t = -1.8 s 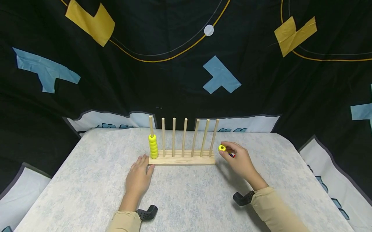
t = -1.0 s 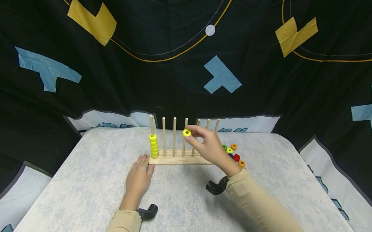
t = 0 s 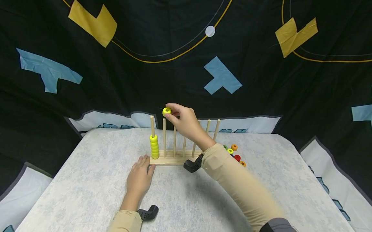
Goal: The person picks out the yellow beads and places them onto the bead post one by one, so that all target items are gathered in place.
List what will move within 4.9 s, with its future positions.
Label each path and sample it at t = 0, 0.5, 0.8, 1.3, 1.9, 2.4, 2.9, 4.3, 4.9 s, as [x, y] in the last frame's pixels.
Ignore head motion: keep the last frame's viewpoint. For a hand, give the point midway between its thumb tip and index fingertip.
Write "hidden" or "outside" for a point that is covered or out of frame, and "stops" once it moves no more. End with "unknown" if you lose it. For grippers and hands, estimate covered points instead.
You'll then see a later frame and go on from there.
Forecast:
yellow bead: [167, 111] [153, 112] [151, 116] [154, 134] stops
right hand: [161, 111] [148, 112] [146, 115] [149, 115] [162, 139] [176, 159] [202, 161] [225, 147] [225, 147]

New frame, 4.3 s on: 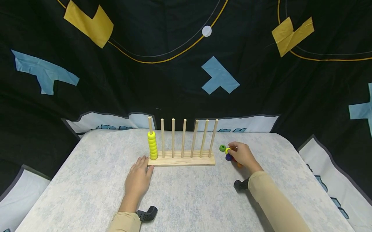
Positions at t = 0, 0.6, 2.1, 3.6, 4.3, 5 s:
yellow bead: [227, 151] [228, 151] [233, 149] [184, 143] [179, 115] [160, 111]
right hand: [223, 147] [223, 147] [226, 147] [178, 143] [173, 114] [154, 110]

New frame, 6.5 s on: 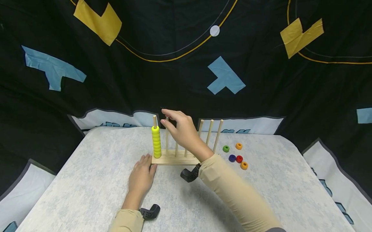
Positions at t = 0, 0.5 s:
right hand: [158, 116] [171, 138]

